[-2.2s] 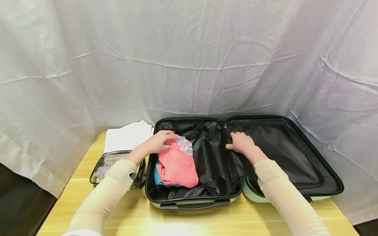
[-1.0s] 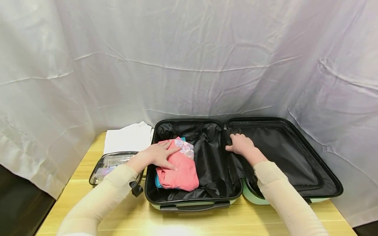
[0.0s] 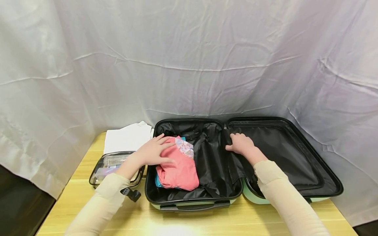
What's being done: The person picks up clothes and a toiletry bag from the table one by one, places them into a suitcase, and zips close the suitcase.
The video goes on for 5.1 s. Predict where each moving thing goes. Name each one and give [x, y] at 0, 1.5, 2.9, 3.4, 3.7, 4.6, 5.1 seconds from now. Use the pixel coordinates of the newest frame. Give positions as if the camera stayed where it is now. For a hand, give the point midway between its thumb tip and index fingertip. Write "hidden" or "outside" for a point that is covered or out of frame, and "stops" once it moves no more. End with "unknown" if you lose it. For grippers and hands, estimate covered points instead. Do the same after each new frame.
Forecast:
left hand: [176, 153] [135, 130] [111, 125] [118, 131] [120, 136] [124, 141] [124, 141]

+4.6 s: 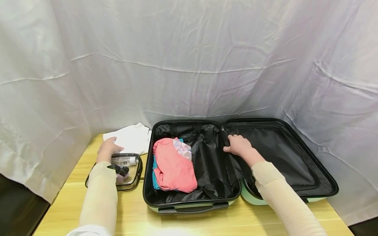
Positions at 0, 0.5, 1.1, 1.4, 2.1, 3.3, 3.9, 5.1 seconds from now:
folded white garment: [128, 140] [128, 139] [127, 138] [127, 137] [124, 135] [122, 129] [124, 124] [134, 114]
left hand: [121, 143] [121, 143] [119, 137] [118, 135] [116, 132] [117, 122] [118, 119] [127, 110]

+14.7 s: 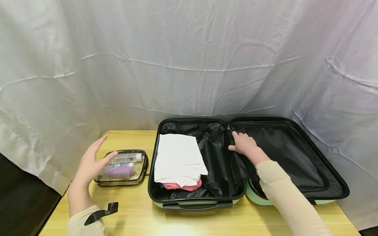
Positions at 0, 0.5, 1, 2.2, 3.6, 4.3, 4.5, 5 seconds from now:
clear toiletry bag with black trim: [122, 167] [122, 167] [122, 167] [122, 167] [120, 165] [120, 165] [119, 164] [110, 161]
left hand: [111, 143] [105, 149] [107, 156] [108, 161] [113, 149] [116, 149] [114, 148] [109, 146]

